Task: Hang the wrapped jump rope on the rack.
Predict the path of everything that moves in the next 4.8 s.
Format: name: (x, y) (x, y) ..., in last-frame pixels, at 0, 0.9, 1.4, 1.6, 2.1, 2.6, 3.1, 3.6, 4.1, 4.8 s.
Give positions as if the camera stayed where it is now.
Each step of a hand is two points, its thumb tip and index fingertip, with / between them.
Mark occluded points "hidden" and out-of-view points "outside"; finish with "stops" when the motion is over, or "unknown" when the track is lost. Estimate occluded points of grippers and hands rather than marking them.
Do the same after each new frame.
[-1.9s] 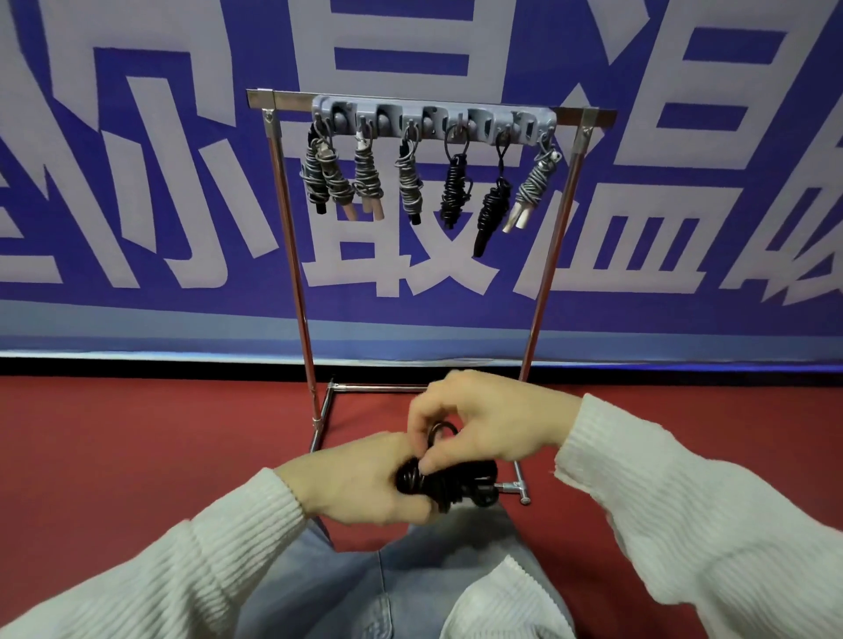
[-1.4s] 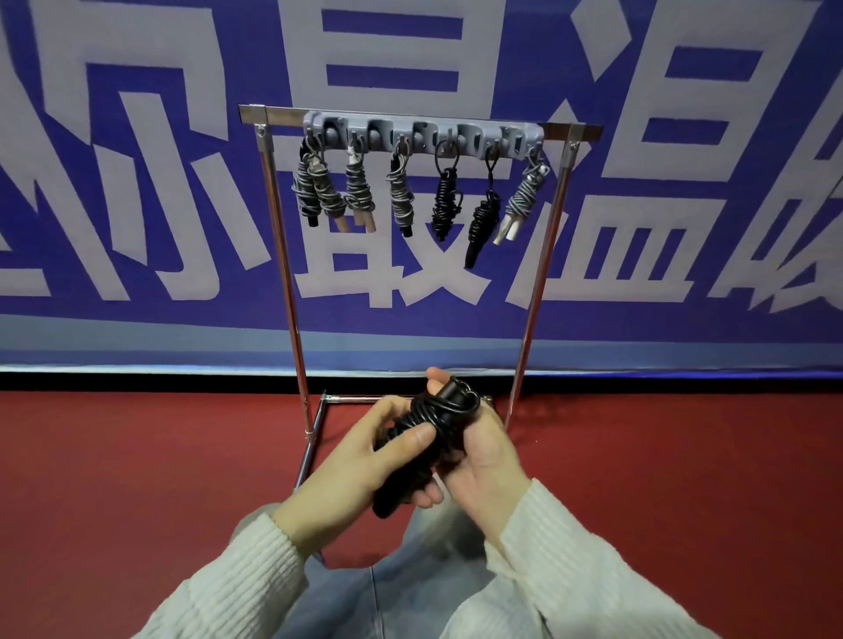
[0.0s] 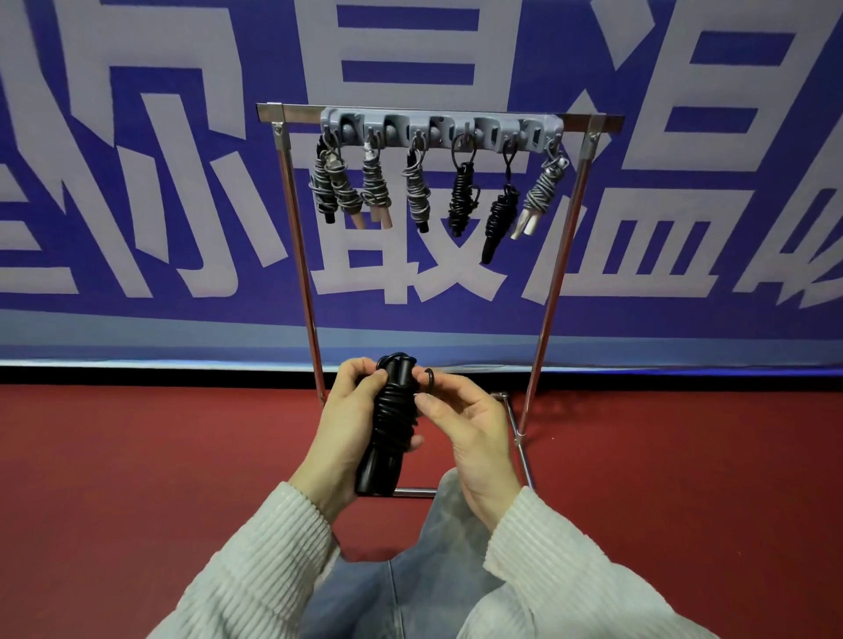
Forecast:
black wrapped jump rope: (390, 422) (386, 424) (365, 429) (375, 438) (371, 435) (425, 459) (409, 462) (381, 434) (406, 449) (411, 445)
left hand: (386, 370)/(386, 370) (382, 359)/(402, 366) (360, 362)/(392, 359) (378, 373)/(407, 380) (373, 381)/(376, 376) (444, 443)/(450, 465) (437, 408)/(413, 391) (386, 370)/(420, 375) (414, 379)/(426, 374) (408, 384)/(409, 388)
right hand: (419, 398)/(419, 377) (420, 376)/(407, 362) (413, 384)/(395, 371) (409, 390)/(389, 372) (396, 397)/(387, 365) (405, 403)/(401, 390) (419, 393)/(398, 404) (417, 395)/(411, 388) (429, 394)/(419, 394) (429, 393)/(430, 385)

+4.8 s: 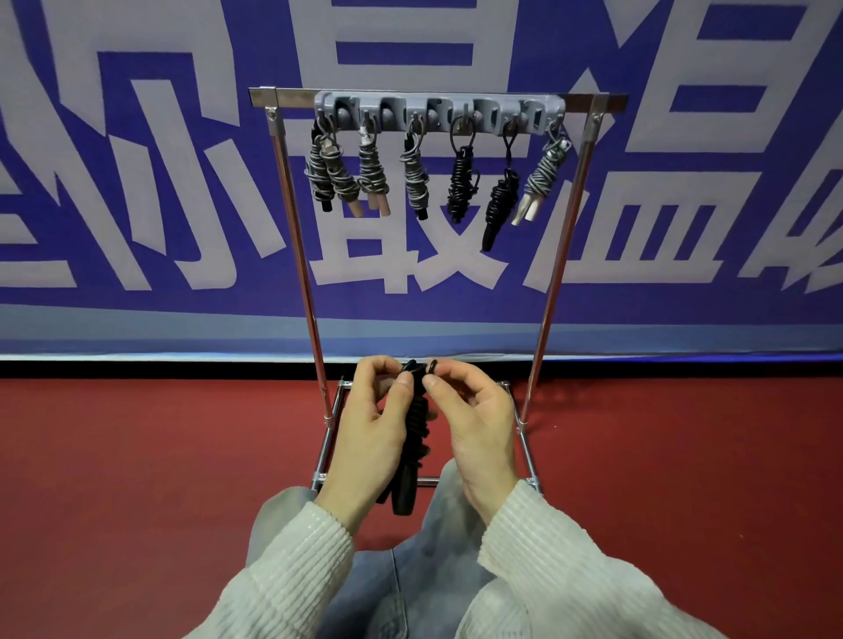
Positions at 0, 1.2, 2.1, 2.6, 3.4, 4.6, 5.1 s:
black wrapped jump rope: (411, 435) (394, 450) (415, 369) (412, 423) (399, 417) (392, 413) (408, 433)
left hand: (406, 373)/(408, 377) (416, 386)/(407, 388) (411, 357)/(411, 342) (394, 371)/(405, 387) (406, 353)/(412, 356) (395, 389)/(401, 381) (402, 392)/(403, 386)
right hand: (428, 381)/(430, 373) (419, 389)/(430, 360) (428, 356)/(416, 360) (417, 377)/(408, 370) (426, 376)/(415, 365) (411, 375)/(410, 376) (417, 383)/(412, 381)

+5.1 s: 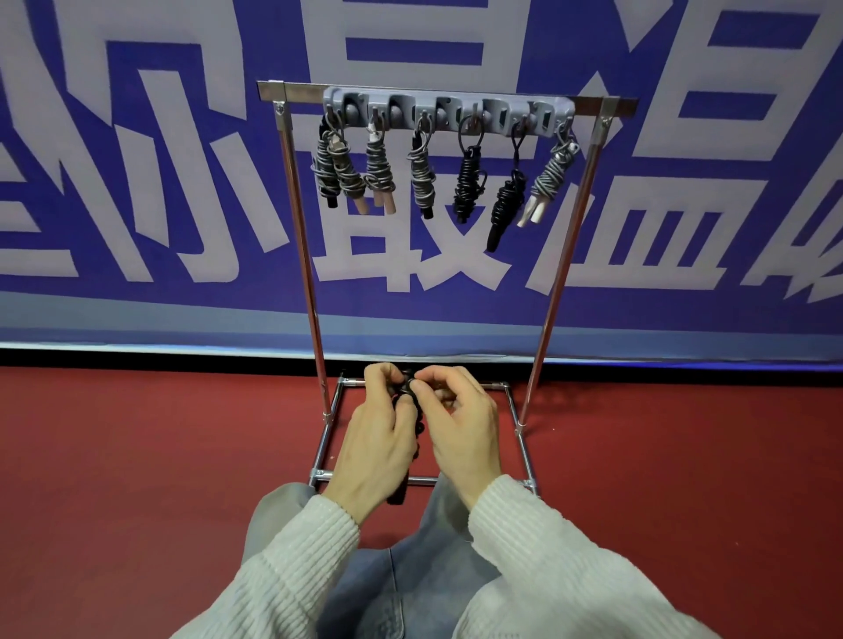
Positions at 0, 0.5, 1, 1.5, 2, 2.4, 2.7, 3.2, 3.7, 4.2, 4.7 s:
black wrapped jump rope: (410, 432) (409, 426) (401, 439) (400, 449) (399, 432) (392, 428) (393, 430) (392, 433) (395, 429) (396, 435) (384, 440)
left hand: (404, 391)/(406, 385) (395, 396)/(401, 389) (390, 393)/(396, 387) (393, 403)/(402, 392) (393, 387)/(402, 383) (380, 369)/(392, 370) (381, 374)/(402, 375) (377, 390)/(406, 369) (387, 380)/(396, 362) (392, 385)/(400, 372) (389, 378)/(401, 380)
right hand: (420, 383)/(415, 380) (417, 381)/(409, 374) (408, 402)/(406, 383) (417, 407)/(417, 402) (417, 386)/(410, 386) (426, 375)/(412, 357) (414, 380)/(410, 362) (410, 388)/(394, 375) (406, 391)/(401, 378) (407, 392)/(399, 391) (401, 393)/(396, 390)

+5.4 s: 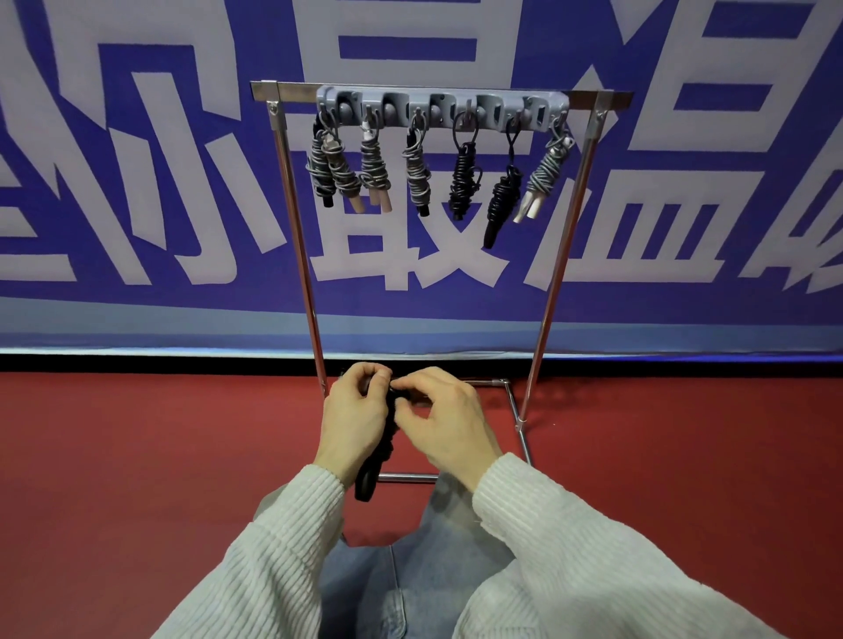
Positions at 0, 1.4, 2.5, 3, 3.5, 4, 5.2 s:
black wrapped jump rope: (382, 441) (379, 485) (420, 345) (436, 309) (448, 219) (448, 195) (468, 163)
left hand: (384, 369)/(394, 381) (422, 447)/(425, 444) (412, 298)/(416, 289) (428, 254)/(436, 250) (447, 160)/(444, 167) (451, 136)/(448, 144) (458, 105)/(460, 100)
right hand: (403, 396)/(390, 384) (400, 428)/(405, 424) (419, 280)/(420, 285) (435, 248)/(435, 250) (452, 170)/(448, 167) (458, 148)/(451, 152) (470, 108)/(468, 118)

